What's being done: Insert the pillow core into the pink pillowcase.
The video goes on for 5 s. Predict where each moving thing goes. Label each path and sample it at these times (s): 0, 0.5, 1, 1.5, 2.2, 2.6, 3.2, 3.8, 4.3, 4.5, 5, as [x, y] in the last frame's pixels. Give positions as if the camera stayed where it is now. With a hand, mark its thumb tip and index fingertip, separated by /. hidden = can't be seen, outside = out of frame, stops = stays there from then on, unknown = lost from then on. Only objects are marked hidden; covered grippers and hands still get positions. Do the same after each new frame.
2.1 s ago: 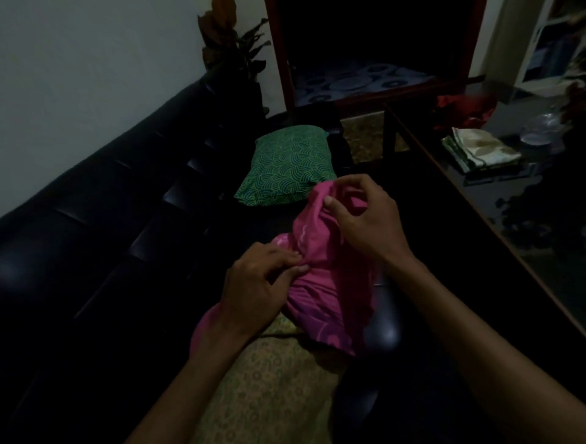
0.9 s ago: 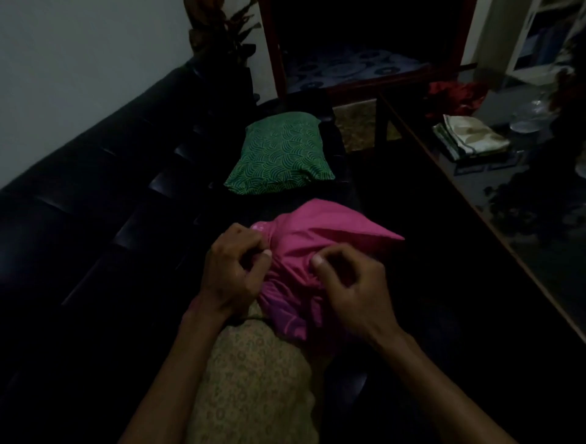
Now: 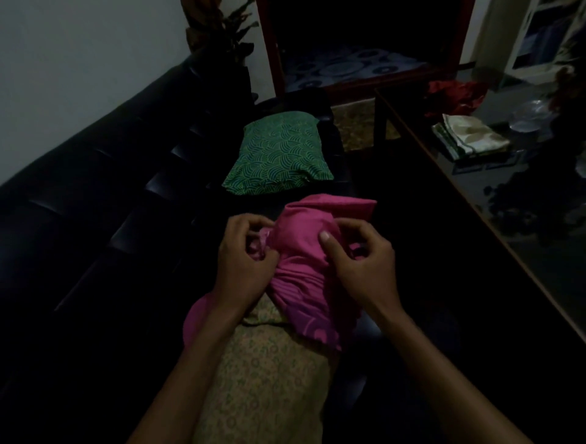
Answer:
pink pillowcase: [302, 265] [315, 273] [313, 270] [310, 270] [296, 267] [294, 273] [296, 280] [308, 283] [302, 279] [301, 282] [285, 284]
yellow floral pillow core: [266, 375] [264, 382] [266, 385] [266, 380] [260, 371] [255, 377] [256, 377] [269, 372] [267, 377] [262, 376] [242, 382]
left hand: [271, 251]/[276, 231] [294, 264]/[279, 279] [308, 267]/[303, 267] [288, 254]/[284, 254] [275, 252]/[267, 255] [280, 257]/[278, 248] [271, 260]/[286, 226] [304, 260]/[290, 230] [289, 265]/[298, 225] [309, 253]/[292, 223] [269, 226]/[267, 217]
right hand: [322, 233]/[330, 224] [330, 178]/[331, 171] [333, 256]/[335, 261] [348, 253]/[348, 253] [312, 268]/[314, 260] [317, 288]/[318, 295] [329, 268]/[324, 267] [337, 228]/[335, 240] [325, 274]/[324, 263] [318, 269]/[316, 257] [327, 260]/[327, 220]

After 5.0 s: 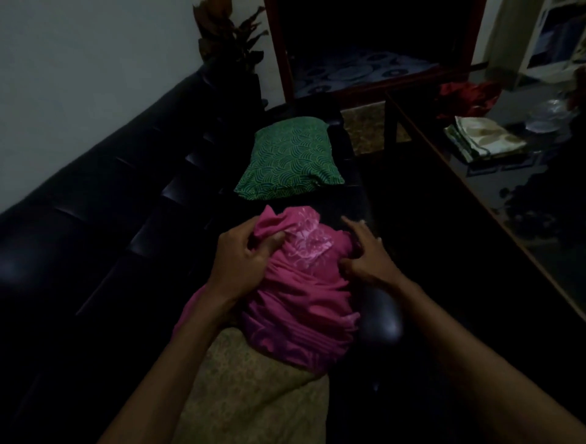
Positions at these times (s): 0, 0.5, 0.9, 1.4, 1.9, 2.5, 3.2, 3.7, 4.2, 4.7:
pink pillowcase: [298, 288] [311, 249] [337, 251] [357, 242] [361, 241] [346, 254] [350, 275] [349, 270] [319, 246] [317, 252]
yellow floral pillow core: [256, 385] [273, 381] [300, 346] [301, 329] [312, 342] [299, 360] [310, 353] [317, 352] [295, 327] [295, 334]
left hand: [283, 231]/[280, 222] [241, 140]/[245, 140] [287, 184]/[282, 187] [318, 213]/[310, 206] [307, 231]/[305, 241] [290, 250]/[288, 270] [312, 230]/[297, 220] [308, 229]/[301, 234] [269, 190]/[265, 192] [263, 199]/[260, 200]
right hand: [339, 265]/[339, 225] [386, 205]/[390, 199] [367, 229]/[369, 201] [333, 269]/[331, 268] [325, 271]/[321, 266] [310, 275]/[320, 284] [361, 224]/[362, 232] [397, 221]/[390, 228] [386, 216]/[389, 221] [407, 240]/[405, 242]

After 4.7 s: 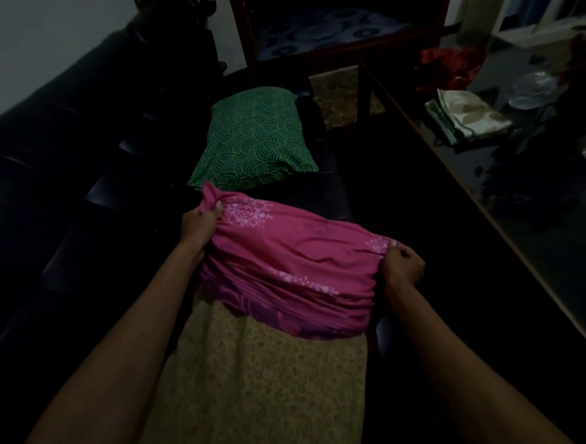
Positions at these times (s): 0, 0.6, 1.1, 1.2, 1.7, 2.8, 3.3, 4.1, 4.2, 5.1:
pink pillowcase: [291, 263] [296, 267] [293, 288] [291, 290] [313, 293] [342, 273] [306, 259] [319, 279] [312, 277] [280, 258]
yellow floral pillow core: [270, 366] [263, 383] outside outside outside [315, 403] [318, 394] [302, 429] [287, 424] [302, 388]
left hand: [220, 203]/[217, 203] [220, 258]/[210, 249] [228, 374]/[218, 375] [239, 380]/[222, 374] [244, 355]/[247, 333] [266, 321]/[259, 319] [265, 329]/[248, 338] [247, 347]/[252, 340] [242, 346]/[245, 350] [201, 313]/[211, 292]
right hand: [392, 243]/[389, 244] [349, 300]/[361, 298] [329, 347]/[330, 338] [326, 351]/[323, 333] [307, 372]/[308, 357] [395, 350]/[402, 346] [376, 294]/[378, 287] [280, 377]/[331, 298] [293, 356]/[326, 303] [351, 302]/[342, 295]

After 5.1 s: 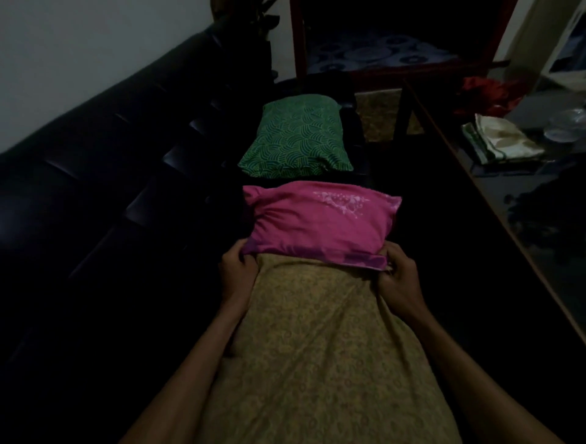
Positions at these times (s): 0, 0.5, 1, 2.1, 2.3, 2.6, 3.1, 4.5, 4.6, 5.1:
pink pillowcase: [319, 222] [282, 189] [309, 168] [333, 188] [329, 190] [324, 191] [334, 203] [330, 214] [330, 218] [323, 154]
yellow floral pillow core: [320, 330] [324, 305] [355, 307] [377, 321] [373, 324] [394, 326] [395, 325] [410, 291] [410, 293] [351, 263]
left hand: [249, 255]/[256, 244] [295, 220]/[309, 203] [346, 202]/[350, 181] [338, 240]/[322, 238] [321, 242]/[316, 246] [352, 235]/[342, 241] [325, 265]/[319, 279] [345, 256]/[329, 251] [344, 256]/[337, 271] [301, 179]/[306, 162]
right hand: [372, 269]/[365, 260] [352, 252]/[348, 229] [362, 225]/[363, 209] [386, 238]/[385, 229] [374, 240]/[381, 231] [359, 244]/[344, 217] [373, 244]/[364, 228] [392, 213]/[389, 228] [385, 232]/[379, 212] [370, 218]/[374, 176]

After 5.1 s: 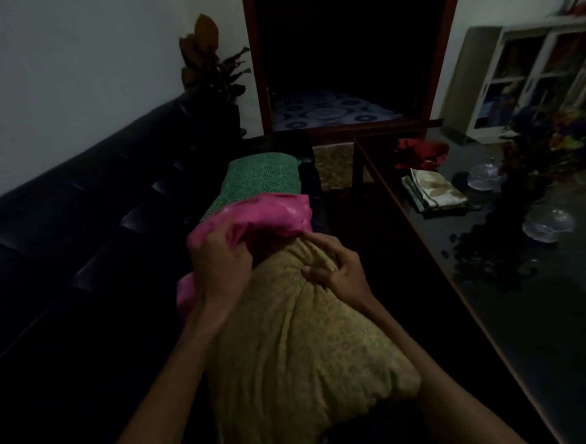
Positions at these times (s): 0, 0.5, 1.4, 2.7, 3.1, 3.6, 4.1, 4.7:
pink pillowcase: [256, 222] [253, 277] [259, 293] [233, 332] [236, 346] [238, 351] [222, 300] [295, 245]
yellow floral pillow core: [288, 320] [288, 356] [278, 378] [275, 421] [280, 428] [285, 430] [238, 406] [287, 356]
left hand: [237, 245]/[242, 230] [290, 337]/[284, 299] [209, 370]/[217, 329] outside/[201, 424] outside/[197, 403] [190, 417]/[197, 402] [195, 300]/[185, 295] [323, 317]/[315, 290]
right hand: [304, 275]/[305, 237] [312, 309]/[299, 280] [292, 340]/[291, 320] [259, 411]/[245, 373] [273, 434]/[255, 401] outside/[261, 431] [284, 373]/[268, 337] [321, 284]/[331, 273]

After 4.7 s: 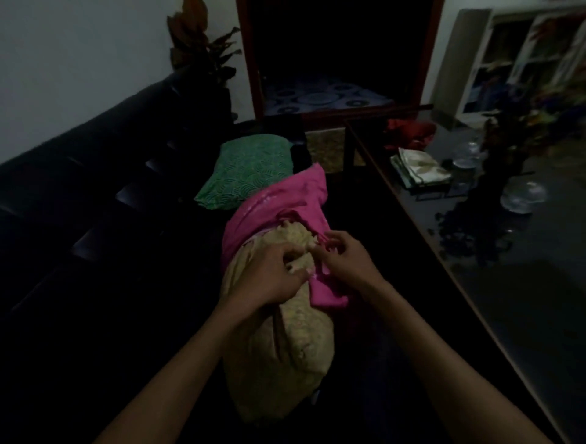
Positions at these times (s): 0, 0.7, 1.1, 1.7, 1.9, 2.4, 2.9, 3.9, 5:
pink pillowcase: [286, 209] [290, 219] [296, 212] [292, 212] [294, 219] [287, 229] [287, 238] [283, 224] [265, 252]
yellow floral pillow core: [279, 307] [292, 309] [292, 300] [305, 302] [307, 308] [312, 319] [312, 331] [287, 304] [267, 329]
left hand: [312, 269]/[305, 247] [303, 264]/[301, 251] [316, 236]/[308, 236] [313, 249]/[320, 240] [298, 260]/[292, 249] [295, 268]/[301, 256] [263, 282]/[273, 269] [230, 258]/[226, 254] [185, 325]/[197, 295]
right hand: [310, 243]/[320, 236] [340, 272]/[337, 279] [341, 254]/[338, 261] [325, 252]/[328, 246] [335, 257]/[338, 254] [331, 265]/[327, 252] [318, 282]/[320, 267] [347, 239]/[344, 240] [319, 288]/[323, 274]

